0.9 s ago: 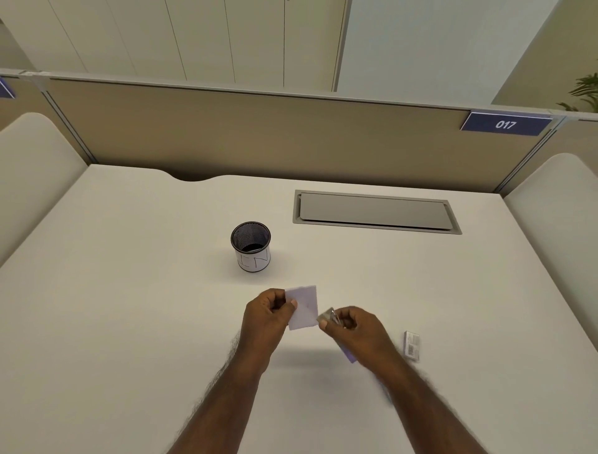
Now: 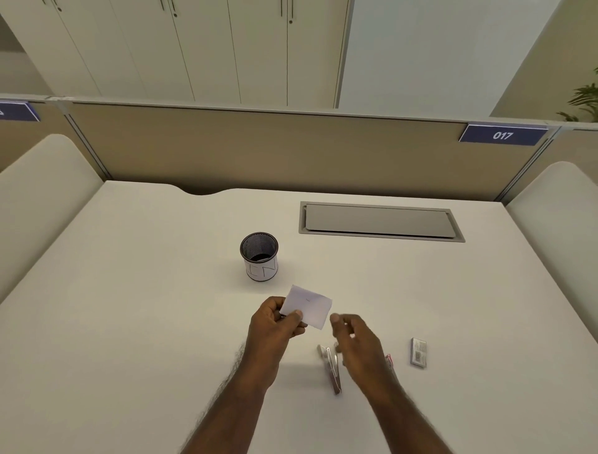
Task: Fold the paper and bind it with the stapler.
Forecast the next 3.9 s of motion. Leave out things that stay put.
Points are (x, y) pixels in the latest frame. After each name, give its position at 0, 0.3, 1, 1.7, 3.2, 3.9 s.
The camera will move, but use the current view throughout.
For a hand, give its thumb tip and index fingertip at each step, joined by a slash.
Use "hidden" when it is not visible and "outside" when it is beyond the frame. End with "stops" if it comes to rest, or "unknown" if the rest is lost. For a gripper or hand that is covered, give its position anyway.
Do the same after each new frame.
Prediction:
small folded white paper: (306, 306) (331, 298) (330, 267) (349, 281) (311, 278) (293, 263)
left hand: (296, 314)/(296, 308) (320, 302)/(321, 293) (322, 262)/(340, 256) (337, 269)/(352, 265) (295, 270)/(310, 266) (262, 298)/(260, 277)
right hand: (334, 314)/(334, 320) (339, 298)/(335, 294) (342, 290)/(337, 265) (357, 269)/(348, 264) (321, 283)/(320, 278) (311, 259)/(308, 255)

